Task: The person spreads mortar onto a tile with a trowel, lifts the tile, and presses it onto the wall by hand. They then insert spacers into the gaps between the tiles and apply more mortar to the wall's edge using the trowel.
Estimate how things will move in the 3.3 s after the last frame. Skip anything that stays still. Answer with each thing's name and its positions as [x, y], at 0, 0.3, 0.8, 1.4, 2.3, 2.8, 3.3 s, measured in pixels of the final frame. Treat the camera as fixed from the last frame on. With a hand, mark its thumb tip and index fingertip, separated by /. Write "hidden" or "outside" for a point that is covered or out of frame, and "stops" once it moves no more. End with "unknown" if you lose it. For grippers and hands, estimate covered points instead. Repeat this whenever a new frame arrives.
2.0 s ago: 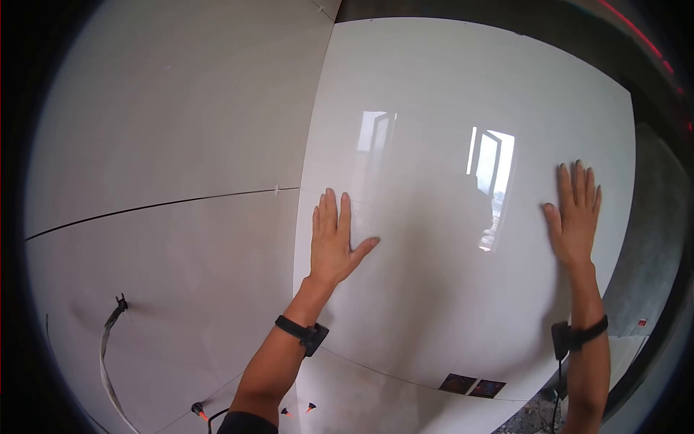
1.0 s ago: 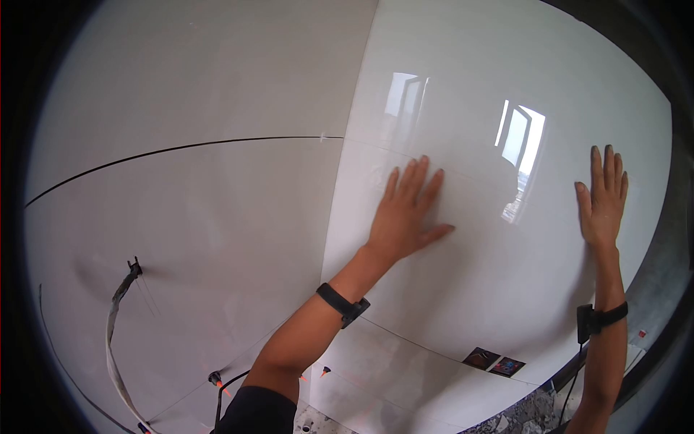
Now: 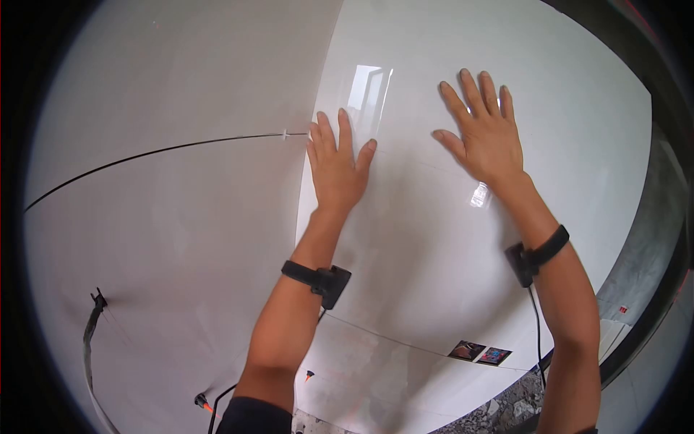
large glossy white tile: [483, 76] [479, 68] [474, 55] [572, 135] [634, 184] [610, 154] [613, 134]

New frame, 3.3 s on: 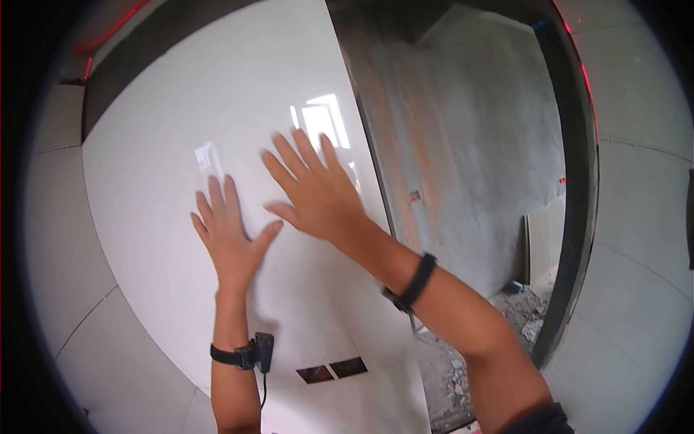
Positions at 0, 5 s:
large glossy white tile: [211, 119] [233, 168]

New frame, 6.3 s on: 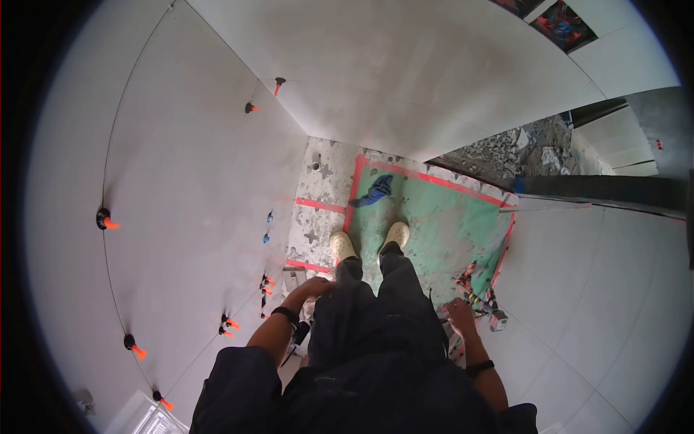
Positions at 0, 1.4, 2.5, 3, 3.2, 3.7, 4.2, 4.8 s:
left hand: [335, 289]/[331, 288] [321, 252]/[317, 247] unknown
right hand: [445, 308]/[452, 309] [372, 155]/[374, 153] unknown

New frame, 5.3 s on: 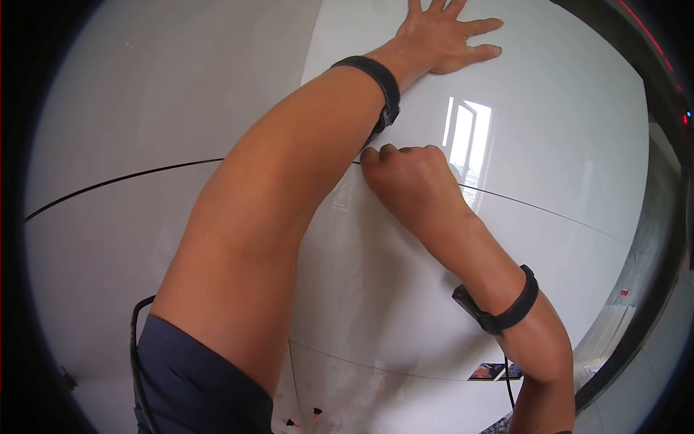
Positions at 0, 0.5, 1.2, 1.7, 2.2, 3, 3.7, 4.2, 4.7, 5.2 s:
large glossy white tile: [472, 89] hidden hidden [523, 106] [553, 119] [574, 116] [595, 128] [581, 145] [578, 149] [593, 150]
small white tile spacer: hidden hidden hidden hidden [617, 288] [602, 316] [618, 286] [628, 244] [624, 235] [625, 234]
right hand: [392, 170]/[389, 174] [394, 181]/[391, 183] [356, 182]/[358, 187] [584, 346]/[588, 339] [624, 292]/[626, 291] [607, 316]/[610, 315] [623, 287]/[627, 288] [632, 249]/[638, 250] [631, 239]/[635, 241] [641, 251]/[644, 245]

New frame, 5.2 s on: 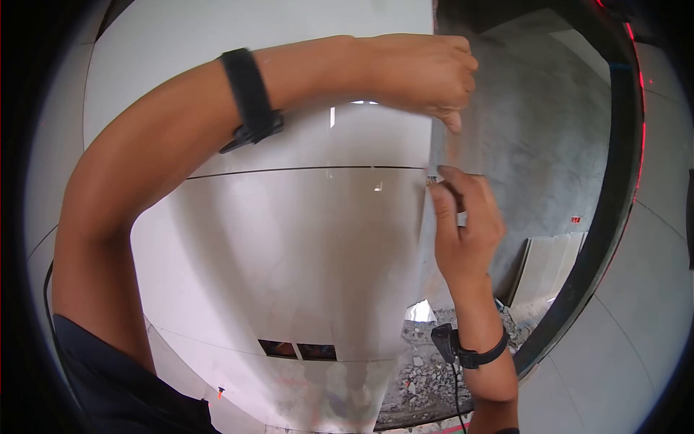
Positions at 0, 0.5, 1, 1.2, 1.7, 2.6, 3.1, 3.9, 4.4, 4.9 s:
large glossy white tile: [266, 76] [264, 74] [264, 74] [264, 74] [255, 75] [256, 73] [259, 71] [257, 76] [257, 45] [257, 45]
left hand: [452, 131]/[432, 99] [292, 112]/[276, 92] [208, 341]/[204, 341] [200, 350]/[197, 350] [207, 167]/[191, 122] [221, 153]/[214, 112] [207, 159]/[196, 116] [204, 164]/[194, 118] [164, 221]/[140, 184] [104, 219]/[86, 201]
right hand: [422, 189]/[430, 175] [403, 210]/[430, 170] [406, 209]/[431, 170] [409, 199]/[430, 162] [420, 129]/[422, 150] [427, 128]/[429, 156] [446, 211]/[452, 157] [426, 228]/[457, 160] [414, 280]/[460, 207] [167, 315]/[161, 254]

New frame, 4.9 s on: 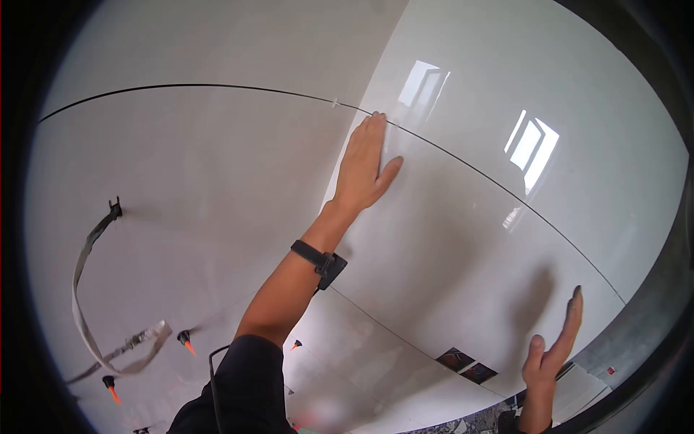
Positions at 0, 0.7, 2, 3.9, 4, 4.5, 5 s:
black and orange tile leveler: hidden hidden hidden hidden hidden [432, 400] [480, 216]

